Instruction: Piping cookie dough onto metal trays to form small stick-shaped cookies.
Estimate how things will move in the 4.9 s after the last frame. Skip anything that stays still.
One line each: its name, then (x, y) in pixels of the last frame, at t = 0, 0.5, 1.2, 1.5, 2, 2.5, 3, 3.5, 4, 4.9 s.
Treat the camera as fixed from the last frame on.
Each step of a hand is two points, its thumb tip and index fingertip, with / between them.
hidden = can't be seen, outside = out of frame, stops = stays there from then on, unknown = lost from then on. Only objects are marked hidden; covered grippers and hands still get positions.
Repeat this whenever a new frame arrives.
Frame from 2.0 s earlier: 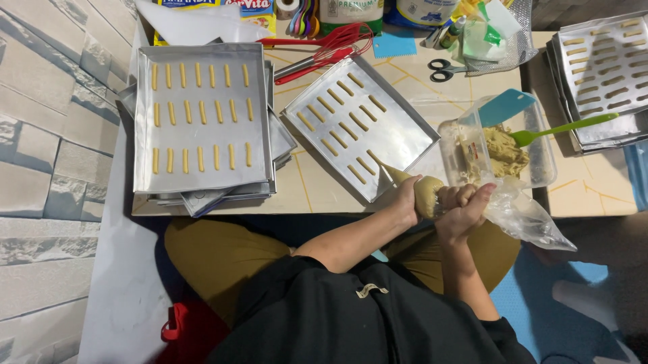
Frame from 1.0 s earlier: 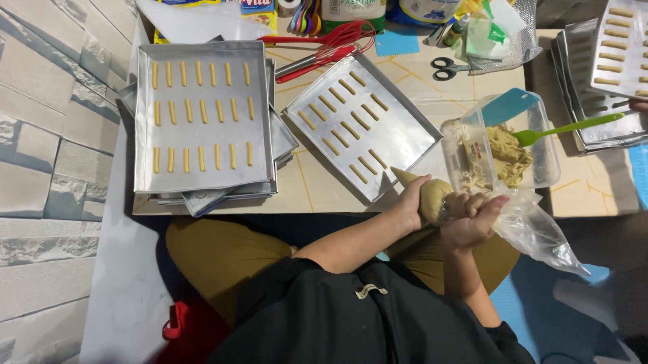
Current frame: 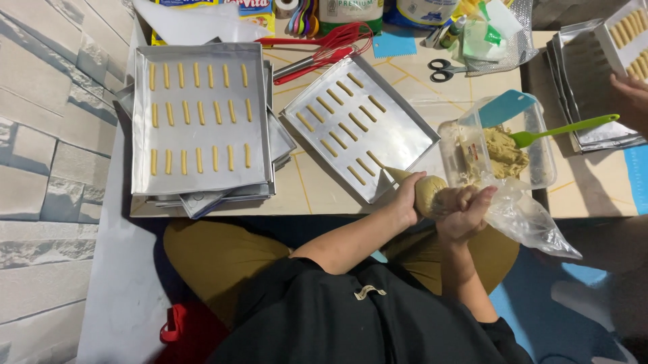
clear piping bag of cookie dough: (431, 195) (433, 176) (429, 171) (428, 171) (431, 174) (436, 178) (441, 183) (444, 187) (443, 187) (451, 199)
left hand: (427, 169)/(428, 181) (426, 149)/(422, 161) (414, 143)/(415, 158) (411, 144)/(416, 159) (416, 149)/(420, 162) (421, 151)/(427, 163) (426, 155)/(432, 166) (435, 157)/(440, 167) (436, 156)/(440, 165) (448, 167)/(455, 182)
right hand: (498, 193)/(464, 214) (503, 173)/(470, 193) (493, 158)/(462, 180) (494, 157)/(463, 179) (499, 162)/(467, 184) (506, 167)/(473, 188) (511, 174)/(478, 195) (516, 180)/(481, 200) (511, 176)/(478, 198) (538, 212)/(499, 223)

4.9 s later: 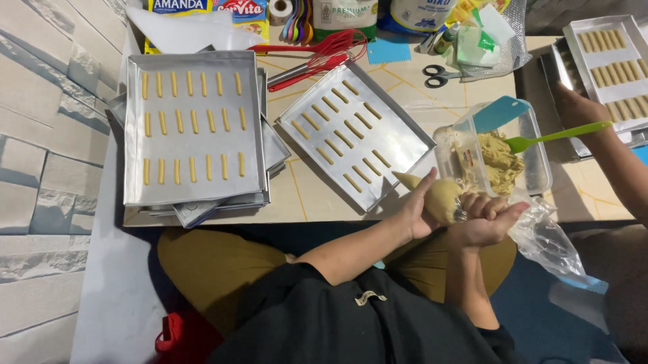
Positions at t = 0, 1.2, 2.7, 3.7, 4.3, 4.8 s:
clear piping bag of cookie dough: (443, 200) (435, 174) (434, 173) (441, 183) (444, 187) (444, 188)
left hand: (440, 167)/(448, 182) (436, 149)/(430, 157) (425, 144)/(428, 156) (435, 152)/(439, 166) (439, 154)/(445, 167) (441, 157)/(446, 169)
right hand: (530, 212)/(492, 223) (503, 173)/(469, 190) (499, 167)/(469, 186) (510, 179)/(476, 197) (513, 184)/(479, 202) (511, 183)/(478, 202)

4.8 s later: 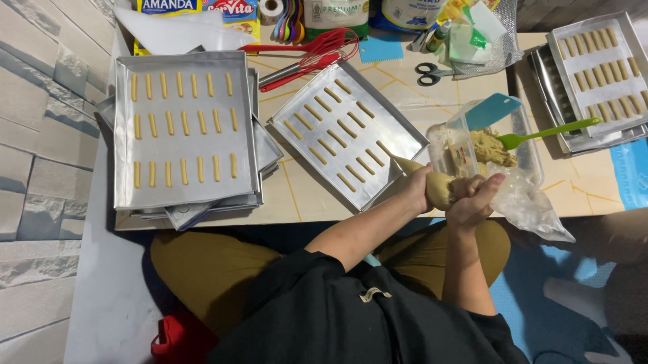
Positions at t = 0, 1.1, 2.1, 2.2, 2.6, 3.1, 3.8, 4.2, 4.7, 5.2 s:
clear piping bag of cookie dough: (440, 189) (444, 184) (437, 164) (437, 164) (440, 166) (444, 169) (451, 176) (451, 177) (445, 174) (453, 184)
left hand: (437, 157)/(442, 169) (438, 148)/(439, 159) (421, 132)/(426, 147) (421, 133)/(425, 148) (424, 134)/(429, 148) (426, 139)/(432, 153) (431, 145)/(439, 159) (431, 149)/(439, 161) (427, 147)/(436, 160) (448, 152)/(449, 162)
right hand: (507, 183)/(474, 203) (515, 186)/(479, 205) (502, 150)/(471, 174) (502, 150)/(472, 174) (505, 153)/(475, 176) (514, 157)/(480, 180) (519, 163)/(486, 188) (518, 163)/(488, 188) (511, 158)/(480, 184) (522, 179)/(488, 202)

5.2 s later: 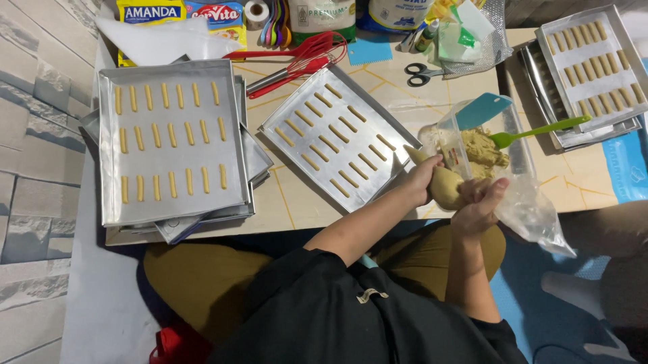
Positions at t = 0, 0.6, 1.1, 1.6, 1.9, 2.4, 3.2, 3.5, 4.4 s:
clear piping bag of cookie dough: (447, 187) (430, 213) (431, 212) (436, 137) (426, 94) (414, 100) (413, 96) (411, 99) (408, 100)
left hand: (440, 154)/(442, 164) (424, 199)/(413, 191) (428, 220)/(432, 190) (369, 182)/(371, 160) (323, 186)/(323, 172) (321, 188)/(320, 172) (318, 186)/(316, 168) (318, 186)/(315, 169) (312, 182)/(311, 168)
right hand: (513, 182)/(481, 205) (467, 200)/(453, 208) (409, 221)/(415, 207) (420, 134)/(426, 127) (421, 85)/(432, 80) (410, 95)/(431, 97) (417, 104)/(424, 87) (411, 112)/(416, 100) (414, 76)/(421, 71)

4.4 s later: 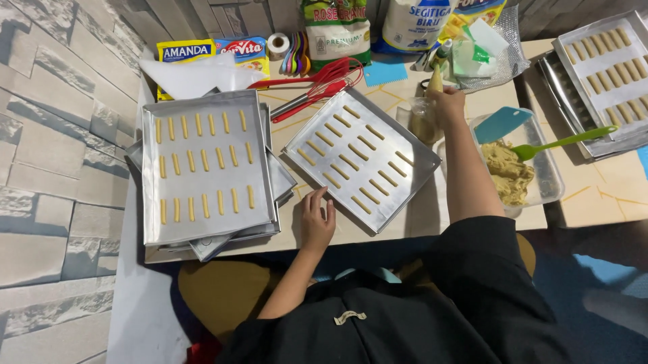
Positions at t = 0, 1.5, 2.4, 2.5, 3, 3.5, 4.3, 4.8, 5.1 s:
green silicone spatula: (562, 142) (562, 142) (561, 145) (568, 149) (561, 151) (586, 179) (450, 160) (453, 157) (454, 153)
left hand: (330, 202)/(329, 188) (327, 202)/(330, 194) (321, 203)/(326, 207) (315, 206)/(327, 216) (314, 203)/(324, 193) stops
right hand: (430, 92)/(437, 88) (466, 124)/(463, 122) (589, 127)/(590, 125) (600, 133)/(598, 135) (606, 153)/(603, 154) outside/(647, 211) (467, 154)/(463, 155) (471, 149)/(468, 149) (471, 144)/(469, 146)

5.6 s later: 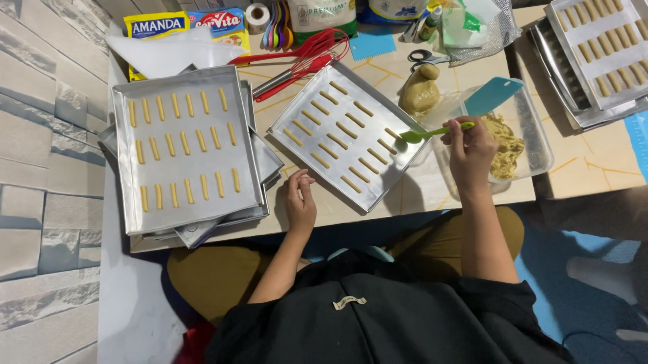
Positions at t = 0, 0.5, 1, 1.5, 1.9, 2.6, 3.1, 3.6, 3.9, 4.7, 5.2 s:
green silicone spatula: (435, 132) (435, 137) (430, 145) (427, 144) (414, 154) (402, 164) (403, 174) (400, 179) (385, 185) (438, 137) (538, 143)
right hand: (452, 119)/(448, 123) (451, 125)/(449, 129) (445, 135)/(442, 136) (443, 135)/(440, 136) (426, 144)/(423, 147) (410, 157)/(410, 156) (413, 164)/(412, 164) (409, 172)/(408, 172) (391, 182)/(393, 181) (459, 128)/(453, 131) (569, 150)/(574, 147)

